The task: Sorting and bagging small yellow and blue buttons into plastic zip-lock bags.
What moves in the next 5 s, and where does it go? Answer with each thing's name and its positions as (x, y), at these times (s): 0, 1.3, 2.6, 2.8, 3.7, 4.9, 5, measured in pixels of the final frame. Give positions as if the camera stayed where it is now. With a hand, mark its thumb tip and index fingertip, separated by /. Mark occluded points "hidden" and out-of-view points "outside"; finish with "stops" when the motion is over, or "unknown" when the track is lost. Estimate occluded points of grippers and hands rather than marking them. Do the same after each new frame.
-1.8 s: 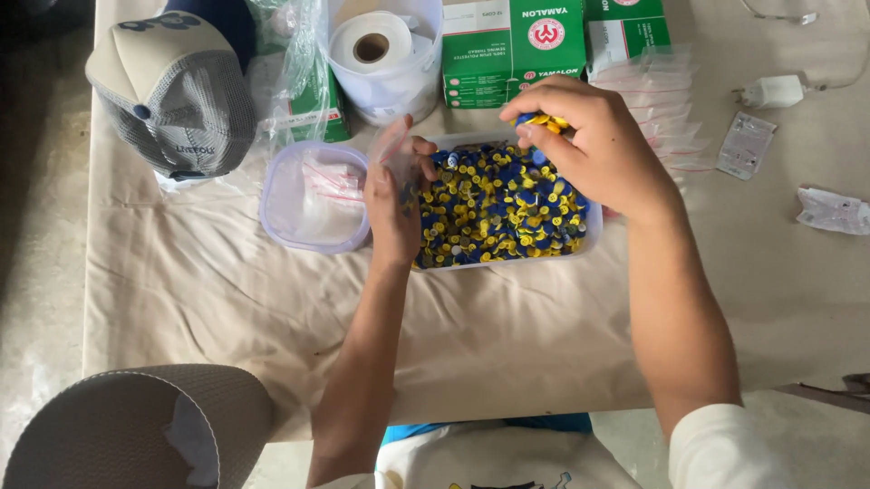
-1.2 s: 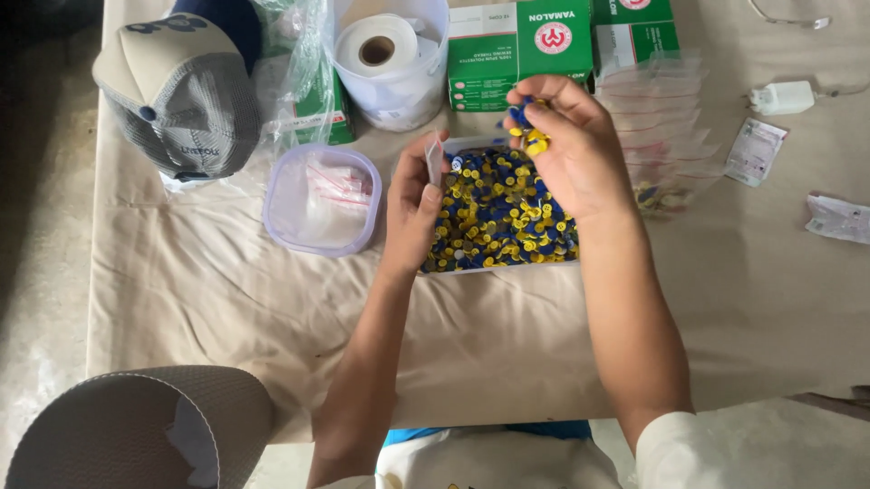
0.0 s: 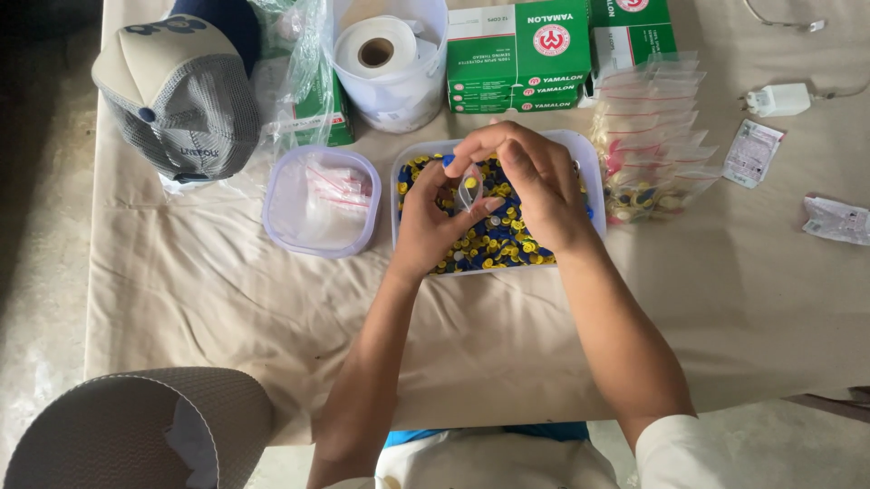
small clear zip-lock bag: (470, 189) (539, 140) (510, 161) (418, 140) (423, 138) (428, 147) (427, 148)
handful of yellow and blue buttons: hidden hidden hidden hidden (521, 166) (502, 158) (505, 156)
left hand: (495, 200)/(474, 185) (506, 208)/(475, 175) (517, 181)/(517, 166) (436, 138)/(436, 148) (413, 137)/(434, 130) (421, 142)/(438, 121) (420, 141)/(441, 118)
right hand: (504, 147)/(451, 154) (545, 161)/(547, 158) (524, 185)/(530, 170) (496, 238)/(487, 181) (531, 161)/(505, 143) (528, 130)/(497, 119) (534, 122)/(501, 113)

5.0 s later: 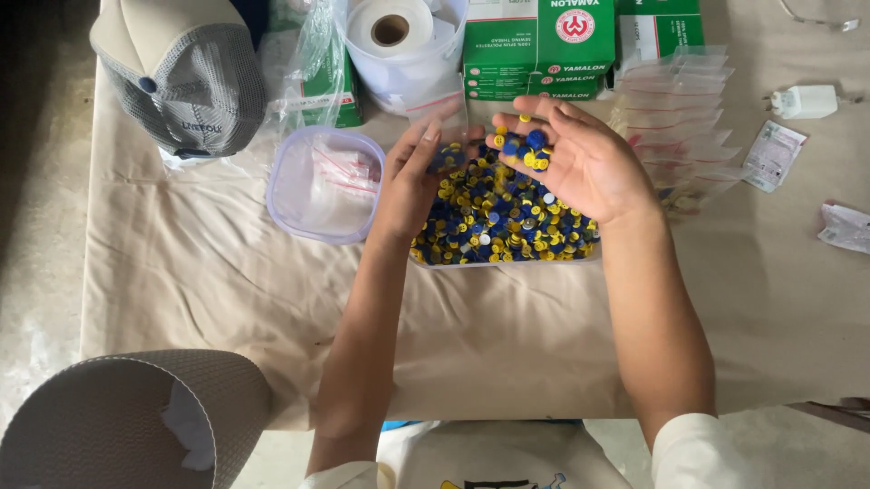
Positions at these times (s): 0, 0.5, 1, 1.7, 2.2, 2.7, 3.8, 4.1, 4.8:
small clear zip-lock bag: (440, 134) (464, 130) (502, 162) (504, 165) (464, 180) (510, 141) (442, 126) stops
handful of yellow and blue buttons: (522, 147) (552, 136) (538, 128) hidden hidden hidden hidden hidden hidden
left hand: (434, 126)/(456, 103) (462, 138)/(478, 105) (509, 186)/(505, 157) (511, 190)/(505, 160) (492, 167)/(447, 187) (508, 180)/(490, 181) (465, 132)/(457, 152) stops
right hand: (555, 113)/(520, 101) (579, 93)/(551, 95) (603, 93)/(541, 92) (636, 134)/(527, 82) (483, 225)/(476, 191) (515, 179)/(514, 181) (505, 220)/(484, 193) (527, 176)/(515, 148) (496, 192)/(484, 168)

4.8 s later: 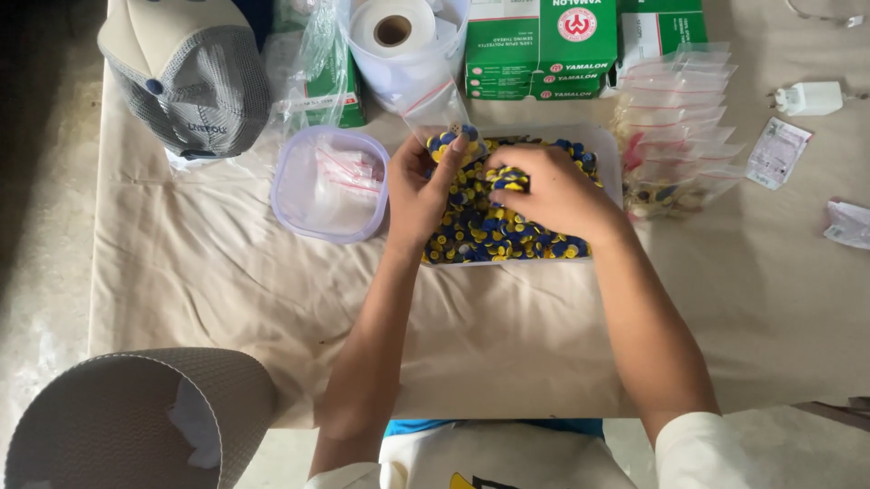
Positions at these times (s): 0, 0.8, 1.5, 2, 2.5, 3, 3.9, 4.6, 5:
small clear zip-lock bag: (442, 125) (428, 118) (426, 120) (424, 120) (426, 120) (439, 125) (395, 126) stops
handful of yellow and blue buttons: (507, 179) (559, 148) hidden hidden hidden hidden hidden hidden hidden
handful of yellow and blue buttons: hidden hidden hidden (519, 170) (546, 140) (543, 152) hidden hidden hidden
left hand: (465, 134)/(459, 148) (455, 130)/(454, 135) (446, 134)/(446, 141) (447, 133)/(447, 143) (449, 132)/(449, 141) (462, 135)/(459, 143) (402, 137)/(411, 120) (370, 150)/(407, 107) (366, 153)/(405, 107)
right hand: (498, 190)/(486, 167) (553, 130)/(530, 125) (493, 174)/(478, 147) (505, 176)/(492, 156) (559, 132)/(527, 109) (539, 151)/(522, 135) (468, 227)/(443, 222) (446, 259)/(449, 277) (443, 194)/(436, 192)

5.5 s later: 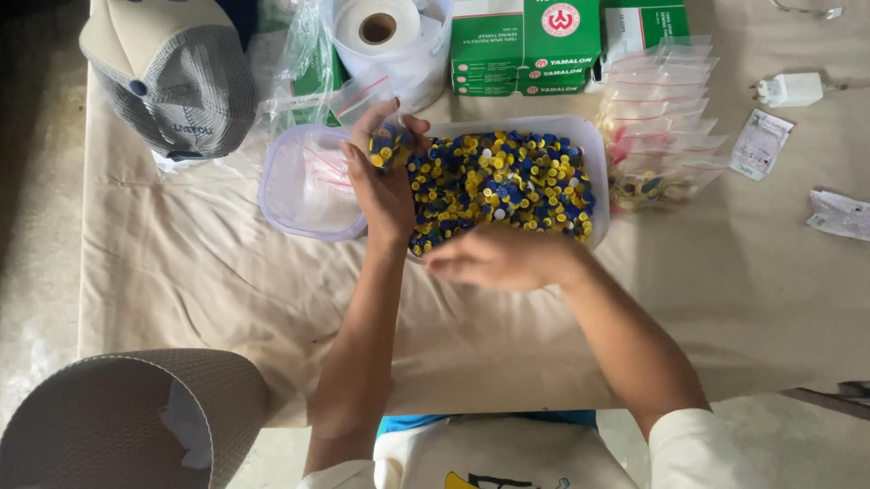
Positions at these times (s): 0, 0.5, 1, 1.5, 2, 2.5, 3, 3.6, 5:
small clear zip-lock bag: (378, 126) (384, 128) (386, 128) (385, 126) (398, 130) (398, 128) (418, 126) (443, 129) (494, 162)
handful of yellow and blue buttons: hidden hidden hidden (493, 165) (511, 154) hidden hidden hidden hidden
handful of yellow and blue buttons: hidden hidden hidden hidden hidden hidden (496, 159) (520, 137) (547, 122)
left hand: (341, 150)/(392, 104) (346, 144)/(398, 105) (346, 146)/(401, 108) (351, 143)/(401, 107) (365, 138)/(414, 101) (367, 139)/(414, 101) (386, 135)/(426, 103) (447, 145)/(447, 104) (500, 179)/(494, 150)
right hand: (419, 258)/(422, 261) (455, 164)/(470, 155) (452, 206)/(445, 174) (488, 171)/(468, 157) (527, 148)/(486, 131) (469, 196)/(453, 176) (497, 152)/(478, 137) (533, 109)/(509, 104) (593, 83)/(544, 79)

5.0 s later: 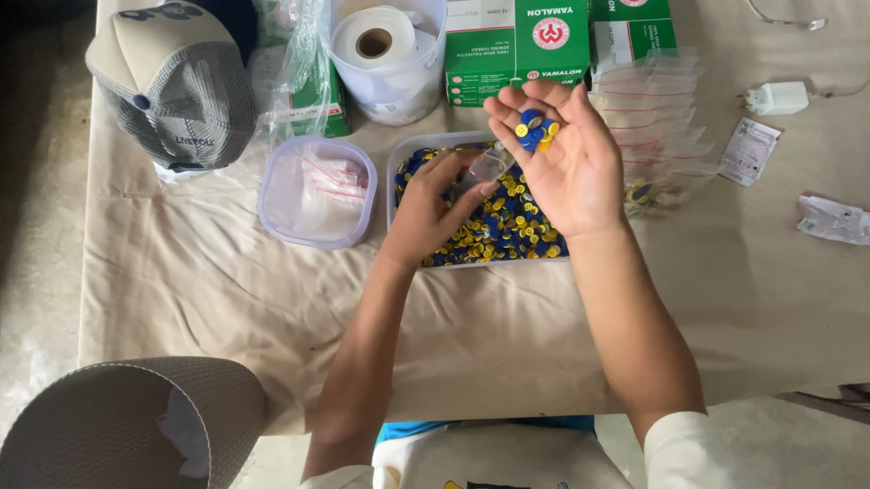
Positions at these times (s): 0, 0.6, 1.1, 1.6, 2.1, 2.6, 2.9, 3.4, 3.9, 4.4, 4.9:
small clear zip-lock bag: (487, 170) (490, 172) (493, 174) (444, 178) (451, 147) (421, 128) (415, 128) (405, 133) (413, 136) (420, 136) (419, 140)
handful of yellow and blue buttons: (536, 130) (516, 147) hidden hidden hidden hidden hidden hidden hidden hidden hidden
left hand: (492, 186)/(486, 158) (498, 192)/(490, 158) (505, 196)/(490, 159) (467, 166)/(435, 187) (466, 165)/(451, 169) (431, 144)/(439, 150) (424, 142)/(442, 129) (413, 139)/(426, 132) (418, 142)/(428, 128) (429, 147)/(422, 117) (424, 147)/(422, 110)
right hand: (578, 92)/(532, 89) (549, 113)/(502, 106) (574, 127)/(488, 87) (464, 223)/(463, 203) (479, 179)/(474, 170) (491, 203)/(488, 172) (493, 171)/(471, 158) (510, 162)/(487, 157) (459, 209)/(458, 180) (518, 162)/(484, 151) (469, 210)/(458, 184)

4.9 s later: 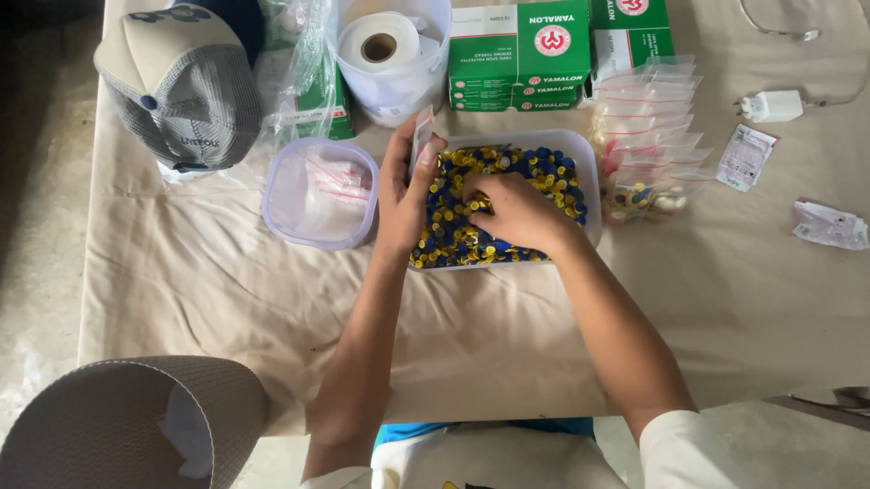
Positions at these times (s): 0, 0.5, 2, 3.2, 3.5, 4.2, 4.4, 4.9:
small clear zip-lock bag: (423, 140) (446, 151) (488, 176) (487, 179) (500, 171) (487, 173) (486, 178) (484, 192)
handful of yellow and blue buttons: (478, 202) (511, 144) (515, 146) hidden hidden hidden hidden hidden
handful of yellow and blue buttons: hidden hidden hidden hidden hidden hidden (518, 184) (562, 128)
left hand: (428, 147)/(426, 111) (460, 158)/(451, 123) (506, 197)/(485, 157) (479, 176)/(464, 150) (499, 192)/(475, 197) (494, 199)/(474, 159) (469, 206)/(472, 168) (486, 211)/(477, 171)
right hand: (471, 210)/(460, 185) (523, 134)/(502, 115) (561, 129)/(509, 115) (480, 210)/(483, 193) (488, 201)/(495, 201) (483, 214)/(510, 192) (511, 193)/(496, 169) (545, 126)/(527, 113)

